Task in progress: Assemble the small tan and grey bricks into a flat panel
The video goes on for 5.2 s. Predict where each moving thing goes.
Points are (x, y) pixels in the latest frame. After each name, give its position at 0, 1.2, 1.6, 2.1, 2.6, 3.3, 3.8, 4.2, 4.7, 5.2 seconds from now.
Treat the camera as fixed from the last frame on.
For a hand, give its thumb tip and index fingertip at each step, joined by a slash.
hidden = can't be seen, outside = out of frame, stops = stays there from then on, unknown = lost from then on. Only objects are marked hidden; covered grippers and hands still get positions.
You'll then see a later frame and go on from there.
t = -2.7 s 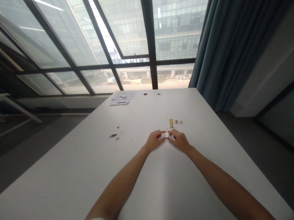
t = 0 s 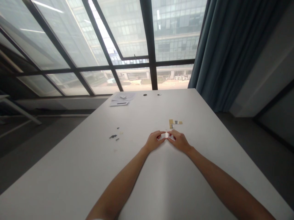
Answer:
small white brick: (167, 135) (174, 131) stops
right hand: (168, 138)/(167, 134) (176, 133)/(176, 133) (175, 134)/(177, 135) (176, 133)/(176, 132) stops

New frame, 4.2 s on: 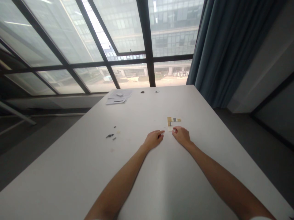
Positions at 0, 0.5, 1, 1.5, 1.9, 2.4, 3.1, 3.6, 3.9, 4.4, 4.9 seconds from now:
right hand: (173, 131)/(173, 130) (173, 131)/(173, 130) (173, 131)/(173, 130) (173, 131)/(173, 130) (173, 131)/(173, 130) (173, 131)/(173, 131) (165, 144)/(166, 146) stops

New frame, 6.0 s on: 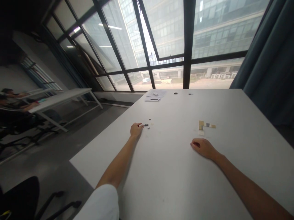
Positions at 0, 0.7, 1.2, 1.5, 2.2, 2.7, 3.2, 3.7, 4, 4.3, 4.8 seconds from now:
small dark grey brick: (146, 125) (146, 125) (168, 126) (188, 132) (192, 136) stops
left hand: (143, 125)/(141, 124) (146, 126)/(146, 125) (166, 127)/(168, 126) (186, 135)/(189, 133) (190, 139)/(192, 135) (190, 138)/(191, 136) stops
right hand: (192, 144)/(195, 148) (192, 144)/(195, 148) (192, 144)/(191, 145) (192, 140)/(190, 136) (194, 140)/(193, 138) stops

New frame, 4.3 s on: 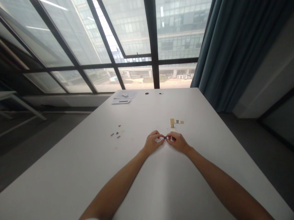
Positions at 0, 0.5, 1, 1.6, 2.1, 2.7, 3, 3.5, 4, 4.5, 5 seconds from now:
small dark grey brick: (165, 137) (165, 137) (165, 137) (165, 137) (166, 136) (165, 137) (165, 137) (165, 138) (165, 138) (176, 123) (178, 125)
right hand: (168, 140)/(167, 139) (167, 139)/(167, 137) (167, 139)/(167, 138) (168, 140)/(167, 139) (166, 139)/(168, 138) (167, 138)/(167, 138) (167, 137)/(166, 138) (168, 138)/(166, 139) (167, 140)/(166, 139) (178, 125)/(177, 124) (180, 126)/(179, 126)

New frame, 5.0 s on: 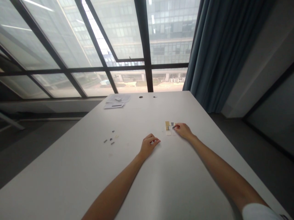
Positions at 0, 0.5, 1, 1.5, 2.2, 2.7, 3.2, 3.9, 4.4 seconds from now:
right hand: (175, 129)/(174, 128) (174, 129)/(174, 128) (174, 128)/(174, 128) (174, 128)/(173, 128) (172, 126)/(172, 131) (162, 143)/(162, 144) stops

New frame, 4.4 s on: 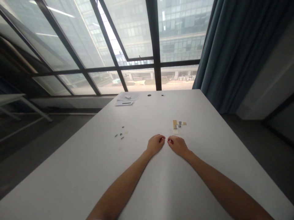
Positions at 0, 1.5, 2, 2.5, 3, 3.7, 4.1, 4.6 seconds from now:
small pale tan brick: (126, 133) hidden hidden (165, 144) (166, 144) (166, 141) stops
left hand: (163, 139)/(165, 139) (127, 132)/(124, 132) (133, 131)/(132, 130) (164, 146)/(166, 143) (165, 146)/(168, 143) (166, 143)/(165, 140) (164, 141)/(165, 139) (164, 142)/(165, 138)

